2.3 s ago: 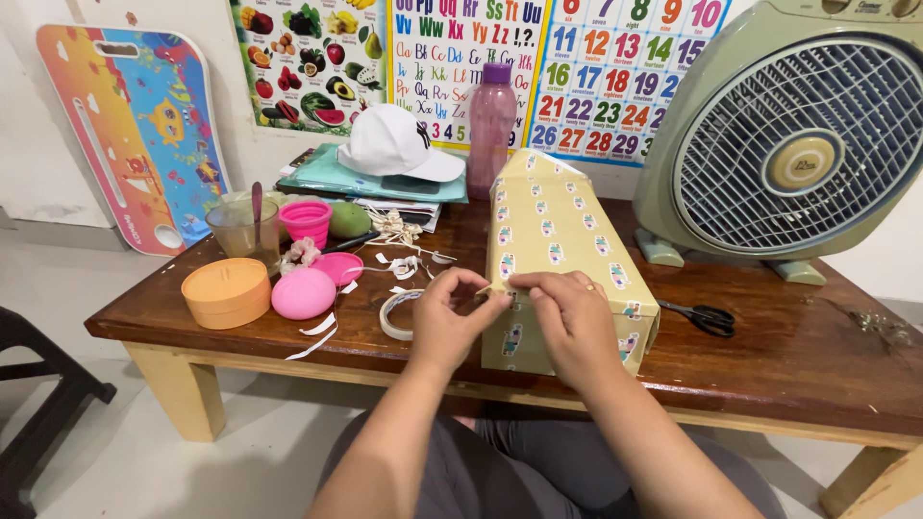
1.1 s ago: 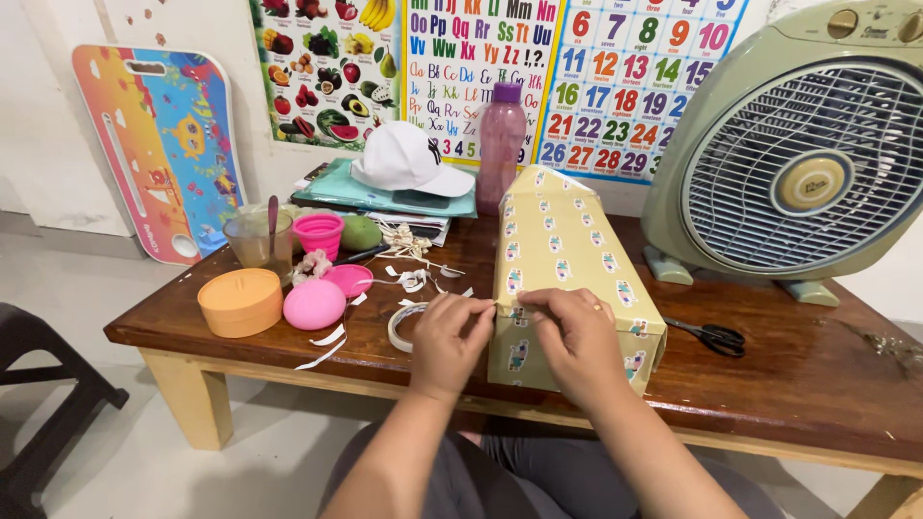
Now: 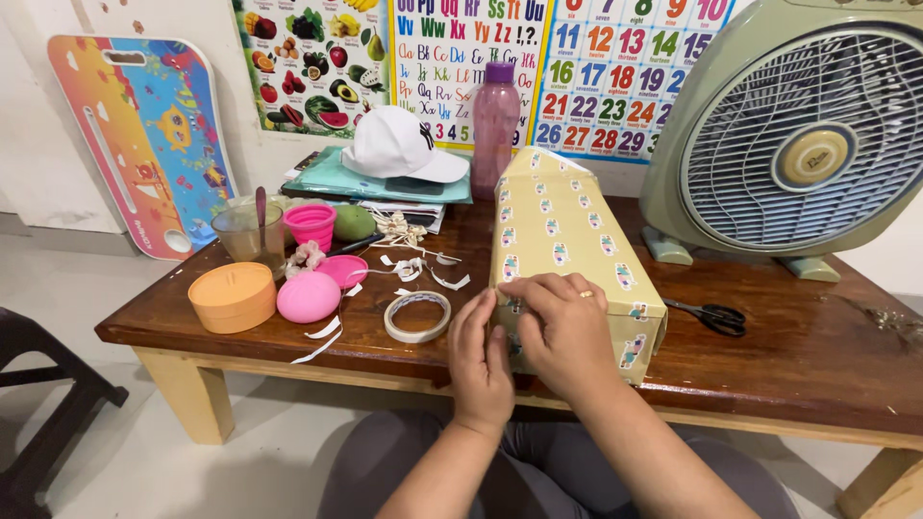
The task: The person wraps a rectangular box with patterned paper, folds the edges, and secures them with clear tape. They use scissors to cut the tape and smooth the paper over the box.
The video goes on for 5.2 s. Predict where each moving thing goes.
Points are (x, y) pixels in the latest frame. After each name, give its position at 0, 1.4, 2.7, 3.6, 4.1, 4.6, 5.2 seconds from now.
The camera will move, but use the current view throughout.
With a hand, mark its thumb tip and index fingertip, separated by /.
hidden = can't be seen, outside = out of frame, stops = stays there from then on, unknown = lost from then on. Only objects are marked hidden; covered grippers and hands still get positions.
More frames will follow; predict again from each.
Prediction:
roll of tape: (417, 316) (417, 316) (444, 285) (560, 386) (550, 387) (546, 374) (486, 333)
left hand: (498, 328)/(492, 292) (541, 271)/(535, 225) (432, 318)/(439, 313) (593, 463)/(580, 433) (585, 450)/(573, 424) (585, 433)/(570, 414) (482, 340)/(476, 333)
right hand: (531, 312)/(509, 290) (586, 339)/(619, 317) (585, 397)/(594, 368) (610, 413)/(622, 402) (608, 415)/(620, 405) (606, 428)/(624, 385) (689, 392)/(694, 376)

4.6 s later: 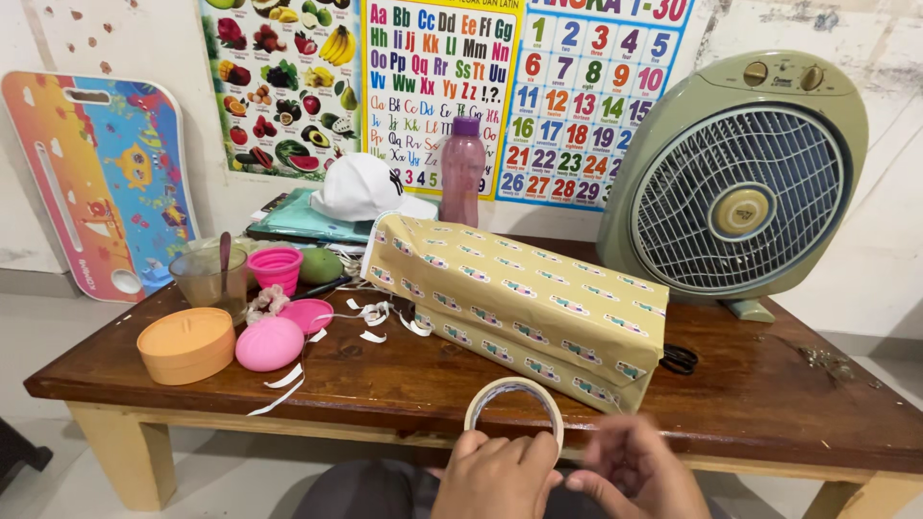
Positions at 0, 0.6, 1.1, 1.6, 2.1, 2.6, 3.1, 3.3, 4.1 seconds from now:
roll of tape: (513, 421) (453, 380) (406, 365) stops
short white-backed tape strip: hidden hidden (695, 404) (698, 425) (677, 401) (657, 377) (647, 368) stops
left hand: (553, 482)/(539, 463) (450, 388)/(444, 381) (533, 392)/(533, 348) (612, 388)/(629, 364) (619, 378)/(619, 362) (640, 363)/(643, 352) (638, 365)/(643, 351) (641, 365)/(648, 356) (640, 368)/(649, 356)
right hand: (573, 475)/(589, 429) (649, 435)/(654, 419) (697, 425)/(703, 400) (706, 447)/(707, 420) (662, 401)/(661, 393) (669, 392)/(652, 402) (657, 372)/(638, 379) (658, 371)/(643, 384) (644, 372)/(643, 385)

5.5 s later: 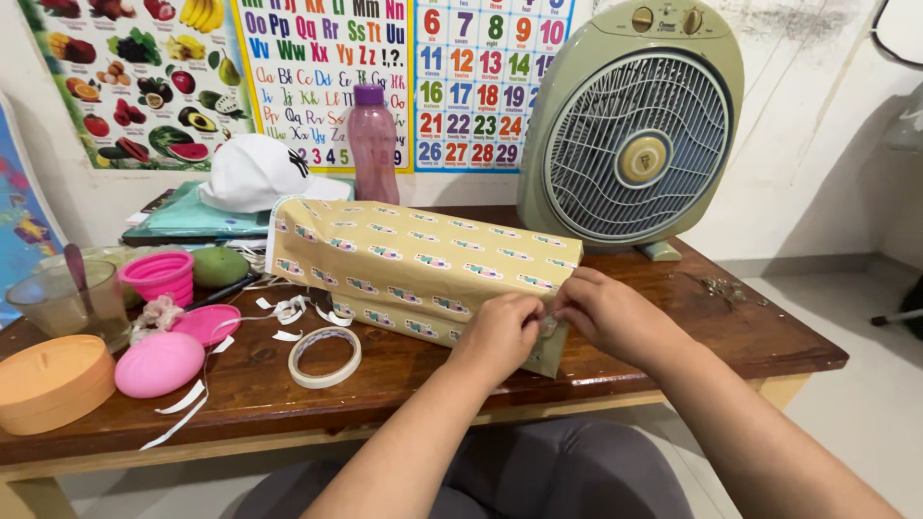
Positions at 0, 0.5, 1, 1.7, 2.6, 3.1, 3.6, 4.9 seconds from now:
short white-backed tape strip: (548, 321) (530, 323) hidden hidden hidden hidden hidden hidden
left hand: (538, 322)/(538, 312) (520, 328)/(515, 317) (512, 333)/(516, 321) (507, 332)/(515, 321) (512, 337)/(515, 326) (511, 336)/(516, 325) (517, 334)/(518, 326) (518, 337)/(524, 326)
right hand: (563, 317)/(563, 308) (544, 319)/(553, 301) (530, 334)/(538, 325) (532, 330)/(538, 322) (527, 335)/(539, 330) (523, 335)/(534, 324) (531, 327)/(538, 321) (530, 328)/(539, 322)

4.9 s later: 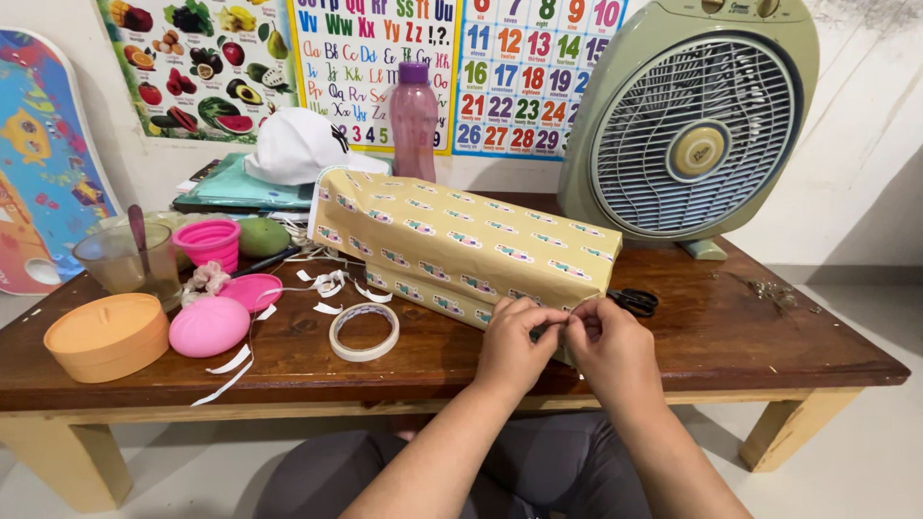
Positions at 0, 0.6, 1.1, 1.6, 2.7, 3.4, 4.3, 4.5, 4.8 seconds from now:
right hand: (570, 320)/(580, 314) (577, 320)/(585, 315) (569, 319)/(579, 314) (593, 310)/(608, 295) (574, 318)/(580, 307) (573, 323)/(573, 311) (567, 323)/(572, 309) (568, 323)/(566, 304) (578, 320)/(584, 308)

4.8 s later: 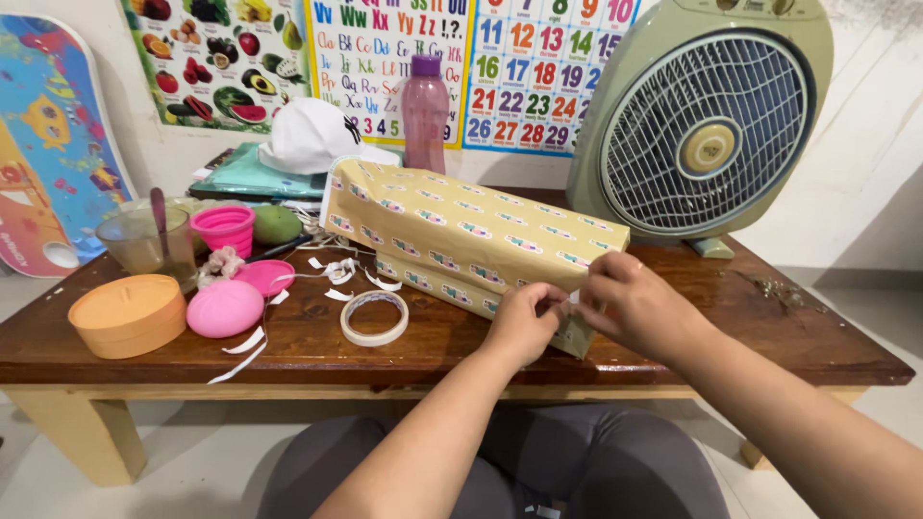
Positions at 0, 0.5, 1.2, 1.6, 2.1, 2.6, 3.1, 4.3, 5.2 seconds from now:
short white-backed tape strip: (574, 298) hidden hidden (573, 303) (581, 301) (582, 301) (582, 302) (671, 279) hidden
left hand: (567, 307)/(564, 303) (559, 311)/(561, 305) (560, 313)/(560, 306) (562, 314)/(560, 307) (562, 316)/(561, 308) (562, 318)/(562, 309) (561, 319)/(561, 309) (565, 319)/(559, 311) (329, 301)/(326, 281)
right hand: (583, 314)/(590, 302) (582, 314)/(572, 294) (566, 314)/(574, 301) (577, 313)/(582, 303) (579, 312)/(586, 314) (579, 310)/(585, 313) (575, 309)/(586, 310) (680, 294)/(682, 295) (563, 307)/(593, 315)

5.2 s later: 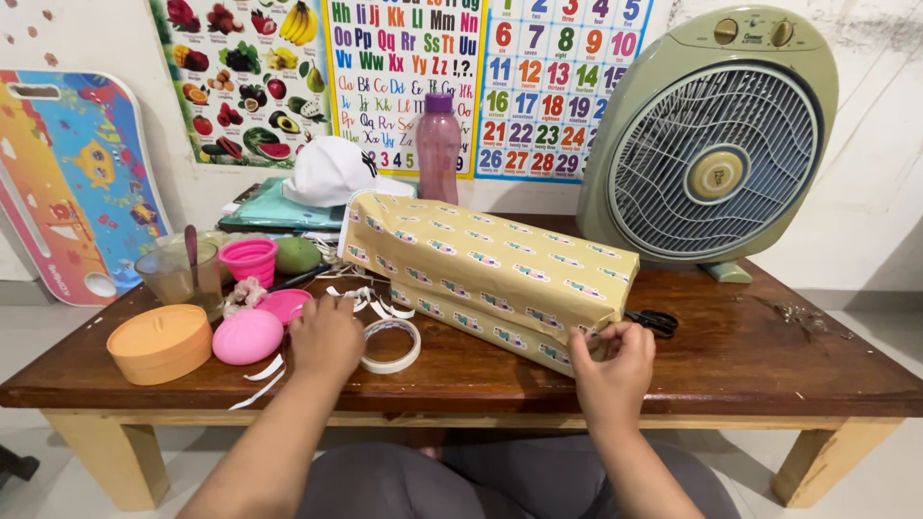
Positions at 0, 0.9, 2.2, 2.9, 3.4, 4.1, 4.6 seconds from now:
left hand: (349, 323)/(346, 304) (578, 336)/(573, 334) (608, 322)/(609, 299) (580, 340)/(588, 287) (568, 343)/(576, 285) (567, 348)/(573, 282) (513, 317)/(503, 251)
right hand: (574, 330)/(605, 338) (584, 381)/(608, 360) (625, 315)/(635, 316) (605, 328)/(618, 300) (591, 341)/(613, 296) (593, 341)/(617, 292) (590, 329)/(616, 303)

